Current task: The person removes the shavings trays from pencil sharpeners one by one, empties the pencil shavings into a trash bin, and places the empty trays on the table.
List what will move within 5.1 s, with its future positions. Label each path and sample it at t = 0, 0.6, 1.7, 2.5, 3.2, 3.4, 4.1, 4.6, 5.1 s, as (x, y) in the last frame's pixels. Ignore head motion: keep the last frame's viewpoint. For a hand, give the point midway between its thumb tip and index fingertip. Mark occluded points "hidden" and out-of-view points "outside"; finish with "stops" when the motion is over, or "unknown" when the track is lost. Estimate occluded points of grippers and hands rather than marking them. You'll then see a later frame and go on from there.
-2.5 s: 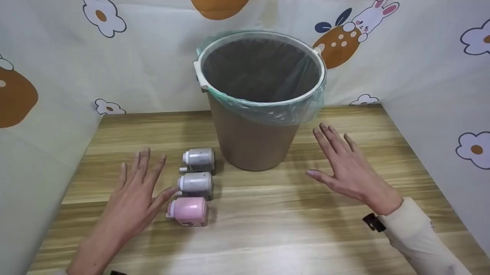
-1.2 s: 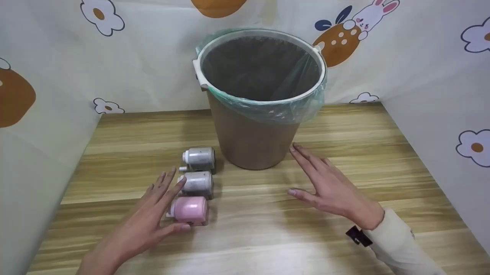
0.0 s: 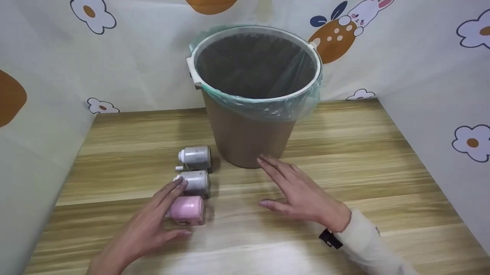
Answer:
pink pencil sharpener: (186, 209) (186, 209) (187, 210) (186, 210) (188, 208) (187, 206) (190, 202) (192, 202) (195, 203)
left hand: (186, 209) (185, 211) (186, 213) (188, 212) (190, 212) (189, 211) (192, 207) (195, 207) (199, 209)
right hand: (257, 183) (248, 187) (237, 195) (231, 200) (227, 202) (225, 203) (216, 206) (212, 205) (208, 205)

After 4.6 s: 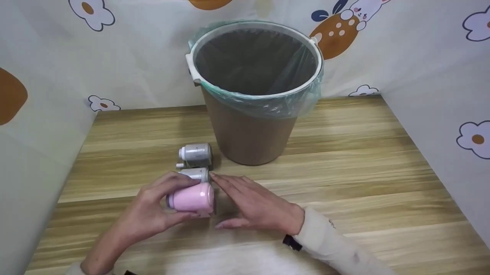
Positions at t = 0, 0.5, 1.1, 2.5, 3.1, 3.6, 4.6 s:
clear plastic shavings tray: hidden hidden hidden (214, 197) (218, 196) (221, 197) (228, 194)
left hand: (195, 204) (198, 206) (196, 205) (197, 199) (200, 195) (201, 197) (190, 200)
right hand: (212, 203) (208, 203) (202, 202) (205, 205) (210, 201) (212, 203) (232, 198)

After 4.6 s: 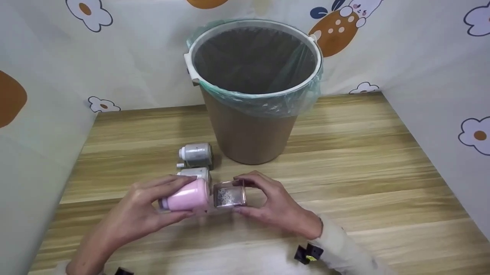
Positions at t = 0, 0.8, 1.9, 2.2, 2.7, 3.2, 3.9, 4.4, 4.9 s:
pink pencil sharpener: (188, 197) (187, 209) (188, 215) stops
clear plastic shavings tray: (229, 194) (245, 184) (263, 166) (269, 161) (278, 156) (289, 134) (296, 115) (296, 87) (290, 65)
left hand: (190, 200) (191, 211) (191, 217) (191, 217) stops
right hand: (232, 197) (247, 187) (266, 170) (272, 164) (280, 160) (291, 139) (299, 118) (299, 93) (291, 76)

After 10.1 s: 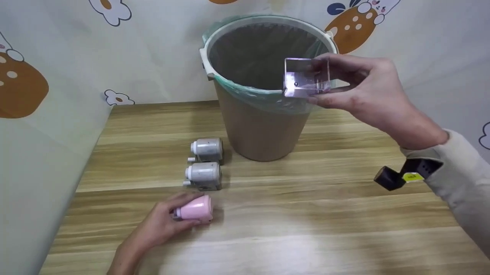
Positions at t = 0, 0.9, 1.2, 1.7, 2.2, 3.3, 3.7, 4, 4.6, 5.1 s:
clear plastic shavings tray: (306, 77) (298, 113) (295, 119) (291, 131) (285, 145) (276, 172) (272, 186) (269, 196) (267, 207) (265, 212)
right hand: (309, 86) (298, 120) (295, 126) (291, 138) (288, 150) (279, 175) (275, 190) (272, 199) (269, 211) (268, 215)

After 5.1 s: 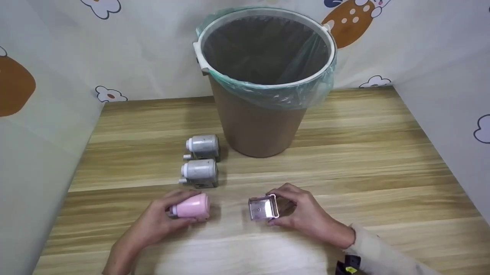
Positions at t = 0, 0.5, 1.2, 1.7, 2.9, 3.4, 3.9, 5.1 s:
left hand: (195, 210) (195, 210) (194, 210) (193, 208) (192, 204) (181, 185) (188, 178) (199, 173)
right hand: (265, 211) (260, 218) (262, 218) (262, 219) (263, 218) (263, 210) (260, 205) (250, 197)

